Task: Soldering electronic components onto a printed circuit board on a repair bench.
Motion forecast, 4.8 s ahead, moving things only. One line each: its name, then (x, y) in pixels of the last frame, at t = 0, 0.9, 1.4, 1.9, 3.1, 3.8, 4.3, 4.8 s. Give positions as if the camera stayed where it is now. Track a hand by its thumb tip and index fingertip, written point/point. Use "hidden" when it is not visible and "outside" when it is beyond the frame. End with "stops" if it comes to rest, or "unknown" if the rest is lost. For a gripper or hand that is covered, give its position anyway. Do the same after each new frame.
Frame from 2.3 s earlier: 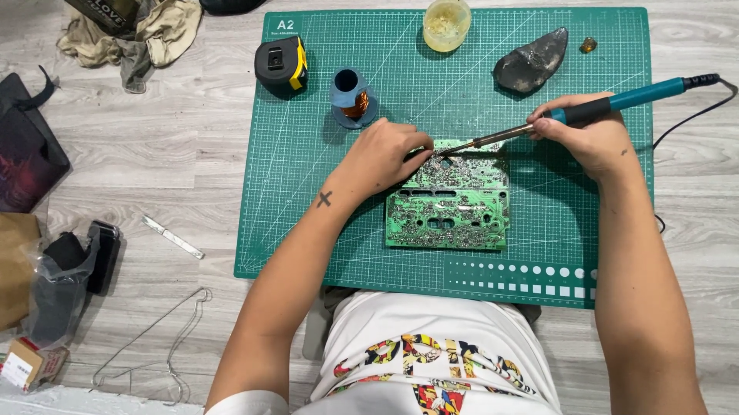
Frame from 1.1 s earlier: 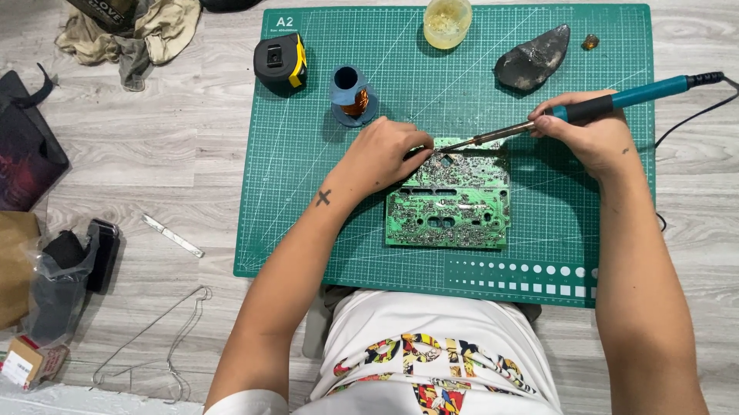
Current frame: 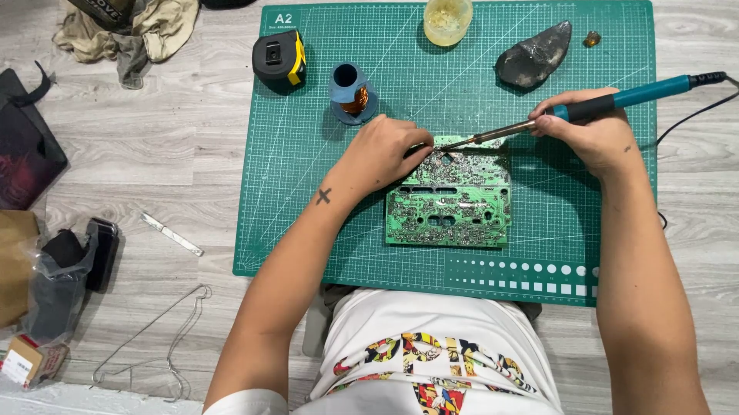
teal and black soldering iron: (580, 111) (567, 98) (548, 98) stops
left hand: (431, 149)/(426, 147) (440, 136)/(442, 130) (445, 138)/(451, 136) (450, 141)/(458, 133) (450, 142)/(454, 133) (451, 141)/(457, 131) (441, 133)/(447, 128) (441, 134)/(448, 130)
right hand: (533, 120)/(532, 116) (546, 87)/(545, 146) (519, 110)/(520, 115) (463, 137)/(461, 134) (462, 142)/(462, 144) (466, 130)/(465, 134) (458, 139)/(459, 136) (451, 149)/(454, 141)

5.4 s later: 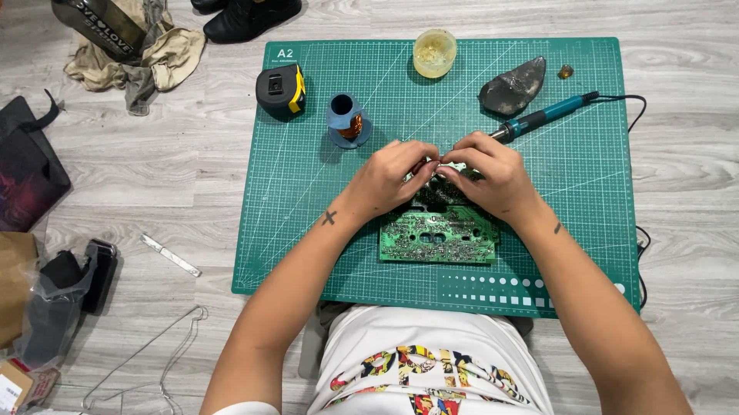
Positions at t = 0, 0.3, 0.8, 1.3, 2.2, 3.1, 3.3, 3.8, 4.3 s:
left hand: (439, 164)/(443, 157) (437, 166)/(445, 156) (439, 166)/(441, 151) (434, 164)/(441, 158) (432, 164)/(438, 157) (428, 162)/(431, 172) (426, 164)/(430, 177) (425, 163)/(429, 159) (433, 160)/(436, 154)

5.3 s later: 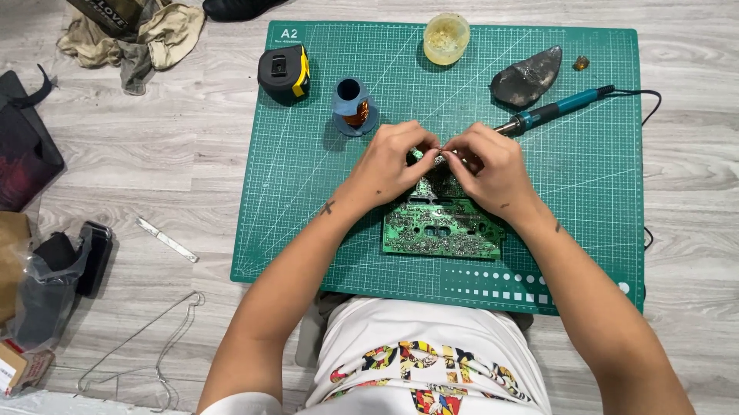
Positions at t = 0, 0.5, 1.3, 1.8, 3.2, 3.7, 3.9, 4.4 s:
left hand: (438, 149)/(441, 149) (429, 156)/(430, 161) (434, 156)/(436, 153) (436, 160)/(436, 155) (429, 159)/(439, 148) stops

